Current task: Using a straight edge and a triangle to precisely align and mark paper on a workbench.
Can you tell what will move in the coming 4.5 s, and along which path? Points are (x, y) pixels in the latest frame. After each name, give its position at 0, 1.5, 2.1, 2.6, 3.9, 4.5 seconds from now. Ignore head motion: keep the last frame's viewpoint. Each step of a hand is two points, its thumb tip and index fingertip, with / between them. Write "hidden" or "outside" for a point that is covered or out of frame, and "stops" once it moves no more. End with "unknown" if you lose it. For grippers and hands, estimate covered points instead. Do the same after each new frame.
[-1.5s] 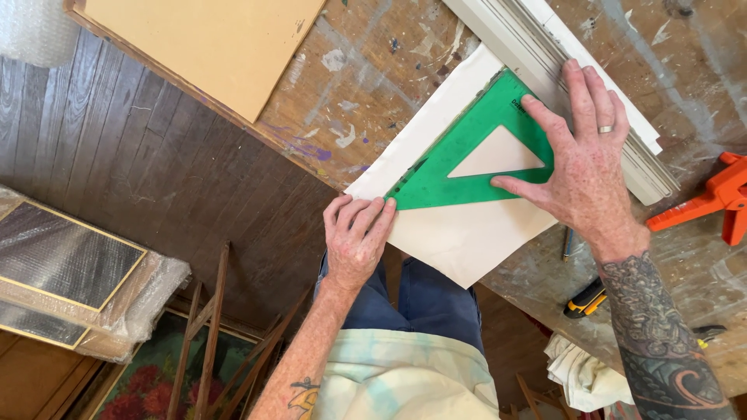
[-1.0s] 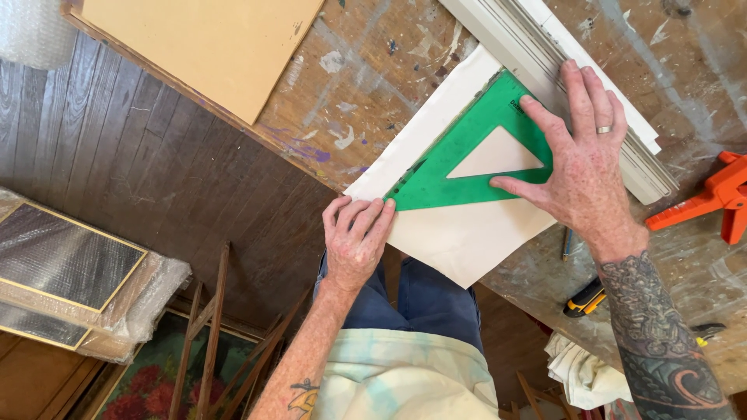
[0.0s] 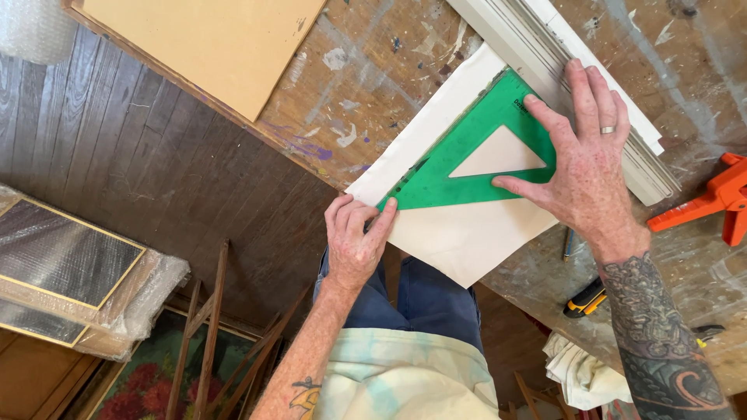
green set square triangle: (493, 150) (495, 146) (514, 140) (525, 143) stops
metal straight edge: (557, 82) (566, 83) (578, 85) (584, 91) (591, 95) (591, 92)
left hand: (390, 207)/(393, 202) (488, 178)/(501, 134) (515, 143)/(531, 93) (519, 135)/(539, 98) (519, 138)/(552, 99) (524, 137)/(557, 98)
right hand: (493, 183)/(529, 99) (493, 179)/(531, 90) (505, 175)/(556, 78) (516, 164)/(572, 73) (568, 139)/(596, 94) (552, 130)/(594, 94)

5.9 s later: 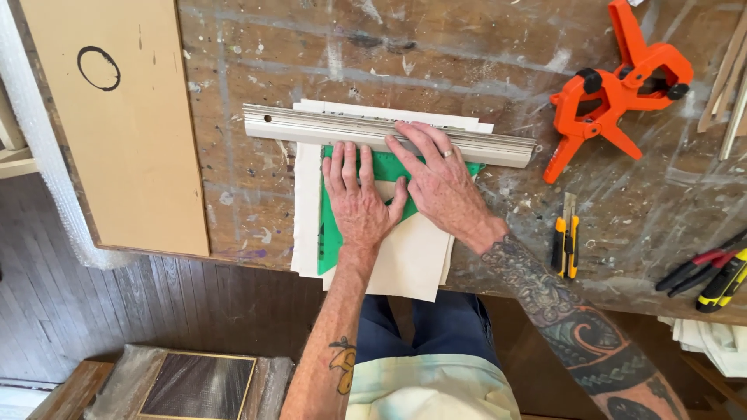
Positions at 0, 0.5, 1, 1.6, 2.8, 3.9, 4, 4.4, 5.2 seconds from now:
green set square triangle: (373, 191) (374, 194) (378, 191) (371, 192) (359, 197) (363, 195) stops
metal straight edge: (389, 136) (387, 137) (390, 136) (383, 136) (378, 137) (372, 133) stops
blue pencil: hidden hidden hidden (494, 218) (325, 108) (373, 113) (383, 116) (427, 120) (464, 117)
left hand: (401, 178)/(368, 144) (403, 169)/(378, 138) (404, 166)/(384, 132) (403, 168)/(382, 133) (409, 165)/(383, 134) (409, 163)/(379, 132) (409, 162)/(377, 131) stops
right hand: (410, 170)/(386, 139) (413, 171)/(388, 142) (414, 168)/(402, 159) (495, 230)/(497, 219) (340, 105)/(336, 105) (396, 112)/(389, 113) (405, 113)/(399, 113) (455, 122)/(445, 112) (486, 129)/(478, 111)

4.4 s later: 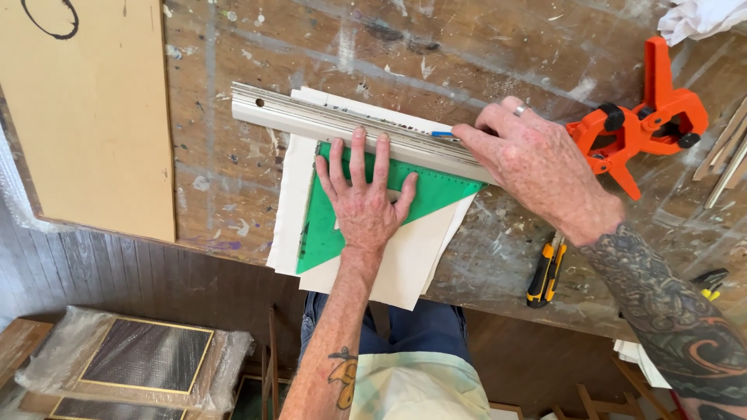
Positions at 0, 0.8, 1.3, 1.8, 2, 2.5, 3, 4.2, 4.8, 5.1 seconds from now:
metal straight edge: (381, 138) (376, 137) (369, 139) stops
blue pencil: (444, 134) (484, 138) (318, 100) (299, 99) (309, 102) (350, 111) (432, 134) (295, 99) (358, 115) (407, 129)
right hand: (475, 141)/(465, 129) (507, 155)/(501, 134) (336, 103)/(335, 94) (314, 104)/(315, 96) (325, 105)/(327, 97) (374, 116)/(374, 109) (456, 145)/(452, 129) (310, 101)/(309, 93) (376, 120)/(380, 112) (426, 139)/(425, 122)

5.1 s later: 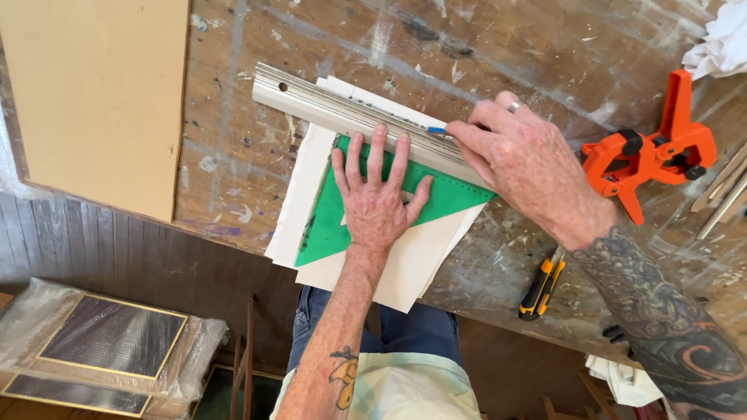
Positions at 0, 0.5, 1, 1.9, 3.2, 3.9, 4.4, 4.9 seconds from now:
green set square triangle: (376, 197) (378, 198) (379, 201) (382, 206) (378, 250) (382, 347) (380, 355) (430, 406)
metal straight edge: (398, 133) (400, 134) (410, 138) (411, 126) (554, 78) stops
blue pencil: (438, 131) (534, 167) (503, 176) (530, 176) (459, 266) (459, 339) (446, 322) (489, 384)
blank cream paper sheet: (394, 239) (394, 239) (394, 239) (394, 239) (394, 239) (394, 239) (403, 259) (469, 321)
colorful art print with white border: (383, 190) (383, 190) (383, 190) (383, 190) (383, 190) (383, 191) (389, 196) (362, 201)
left hand: (431, 175)/(406, 137) (428, 174)/(403, 136) (416, 180)/(400, 137) (357, 215)/(338, 190) (343, 236)/(342, 208) (348, 168)/(367, 129) (374, 174)/(391, 151) (332, 171)/(328, 110)
right hand: (456, 143)/(457, 126) (557, 189)/(554, 166) (482, 179)/(497, 156) (492, 175)/(496, 160) (440, 262)/(431, 251) (451, 311)/(445, 302) (437, 296)/(434, 293) (481, 359)/(476, 359)

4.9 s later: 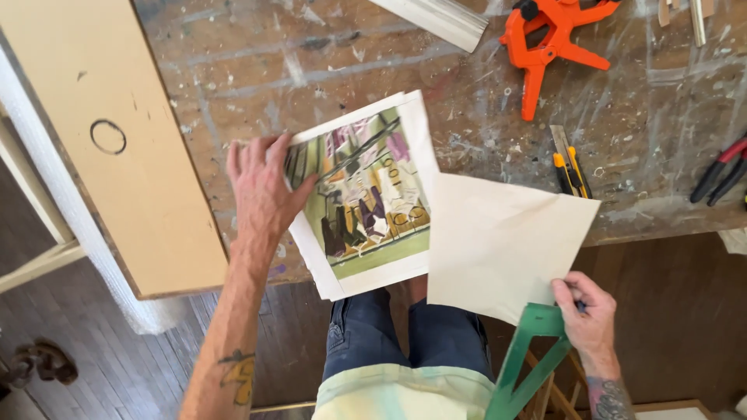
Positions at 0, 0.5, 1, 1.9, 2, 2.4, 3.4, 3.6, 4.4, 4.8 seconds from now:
green set square triangle: (531, 356) (602, 355) (613, 362) (463, 225) (468, 229) (485, 290) (456, 275) (433, 257) (361, 207) (356, 203)
blue pencil: (580, 307) (649, 291) (611, 286) (454, 165) (466, 167) (506, 229) (487, 225) (469, 205) (404, 156) (402, 188)
blank cream paper sheet: (504, 245) (538, 233) (466, 283) (381, 205) (379, 207) (391, 204) (399, 204) (395, 206) (385, 202) (385, 202)
colorful art print with white border: (362, 196) (356, 222) (402, 191) (390, 188) (388, 189) (391, 180) stops
left hand: (320, 180)/(289, 136) (344, 299)/(337, 283) (422, 277)/(424, 274) (333, 264)/(336, 264) (329, 263)/(335, 265) (363, 241)/(341, 214) (371, 224)/(340, 180) (351, 224)/(329, 184) (327, 269)/(305, 257) (334, 276)/(309, 260)
right hand: (556, 285)/(553, 289) (612, 271)/(610, 272) (551, 273)/(553, 276) (433, 152)/(430, 142) (444, 153)/(443, 150) (476, 214)/(475, 213) (466, 207)/(462, 188) (445, 186)/(439, 173) (390, 143)/(396, 156) (378, 196)/(381, 161)

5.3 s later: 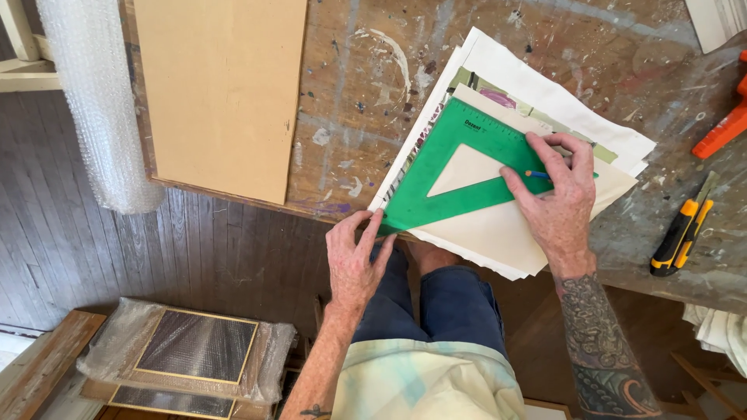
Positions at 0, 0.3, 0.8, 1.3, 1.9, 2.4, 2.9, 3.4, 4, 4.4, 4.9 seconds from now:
metal straight edge: (717, 21) (717, 21) (717, 21) (717, 21) (717, 21) (717, 21) (717, 21) (717, 21) outside outside (566, 116)
blue pencil: (538, 174) (534, 174) (493, 157) (479, 142) (480, 140) (482, 138) (481, 143) (480, 148) (630, 77) outside (684, 190)
left hand: (392, 233)/(381, 211) (391, 233)/(380, 210) (388, 233)/(384, 216) (386, 231)/(386, 220) (376, 228)/(384, 220) (380, 229)/(384, 220) (386, 232)/(388, 222) (389, 235)/(386, 224) outside unknown
right hand: (504, 166)/(531, 133) (505, 161)/(528, 129) (467, 148)/(486, 106) (457, 136)/(468, 95) (457, 135)/(467, 97) (458, 134)/(471, 98) (458, 140)/(474, 100) (459, 142)/(477, 103) unknown

